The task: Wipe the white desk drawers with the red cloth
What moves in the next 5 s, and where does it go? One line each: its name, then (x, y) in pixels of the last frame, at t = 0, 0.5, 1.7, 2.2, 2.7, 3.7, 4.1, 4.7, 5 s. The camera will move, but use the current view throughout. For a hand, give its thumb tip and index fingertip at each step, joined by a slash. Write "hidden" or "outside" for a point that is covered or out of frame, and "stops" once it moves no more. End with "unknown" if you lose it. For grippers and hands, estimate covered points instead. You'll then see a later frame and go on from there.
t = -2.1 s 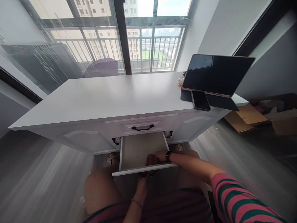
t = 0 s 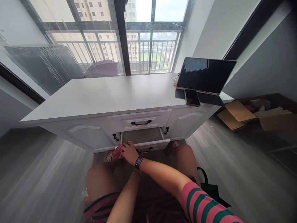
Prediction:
red cloth with white edge: (116, 153) (152, 146) hidden (135, 150) (159, 144) (172, 150) (163, 156) (152, 175) (148, 181)
white drawer with black handle: (144, 146) (142, 147) (143, 146) (143, 146) (143, 145) (143, 132) (143, 136) stops
left hand: (128, 145)/(130, 142) (144, 151)/(144, 151) (135, 160)/(131, 159) (133, 165)/(129, 163) (143, 151)/(140, 150) (142, 136)/(139, 137) unknown
right hand: (122, 155)/(122, 155) (158, 149)/(154, 149) unknown

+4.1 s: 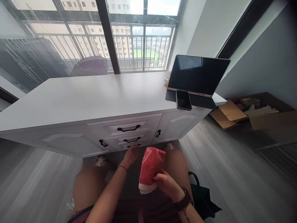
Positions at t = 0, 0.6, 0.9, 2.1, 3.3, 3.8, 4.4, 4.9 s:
red cloth with white edge: (151, 168) (135, 199) (129, 207) (134, 165) (155, 192) (149, 200) (152, 201) (146, 156)
white drawer with black handle: (129, 126) (129, 126) (129, 126) (129, 126) (127, 127) (127, 139) (130, 159) (130, 164)
right hand: (152, 178)/(150, 171) (139, 202)/(136, 188) (133, 218)/(134, 204) (135, 171)/(130, 166) (162, 197)/(159, 193) (154, 200)/(148, 194) (157, 197)/(145, 183) (147, 153)/(143, 152)

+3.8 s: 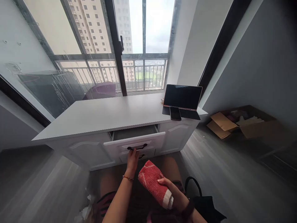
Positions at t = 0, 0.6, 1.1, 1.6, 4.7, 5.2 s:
red cloth with white edge: (155, 183) (157, 179) (151, 148) (131, 151) hidden hidden
white drawer with black handle: (136, 144) (139, 158) (139, 163) stops
left hand: (136, 148)/(134, 151) (139, 166)/(138, 163) (138, 168)/(137, 166) (137, 172)/(137, 169) (133, 169)/(133, 165) unknown
right hand: (158, 181)/(154, 180) (159, 174)/(151, 170) (152, 145)/(149, 146) (132, 152)/(131, 151) unknown

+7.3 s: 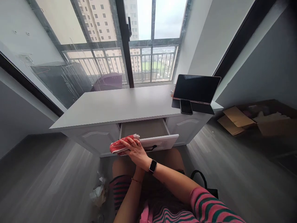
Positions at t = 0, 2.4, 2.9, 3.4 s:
red cloth with white edge: (122, 145) hidden (145, 146) hidden
left hand: (141, 141)/(145, 138) (124, 163)/(122, 163) (142, 156)/(141, 152) (148, 147)/(145, 146)

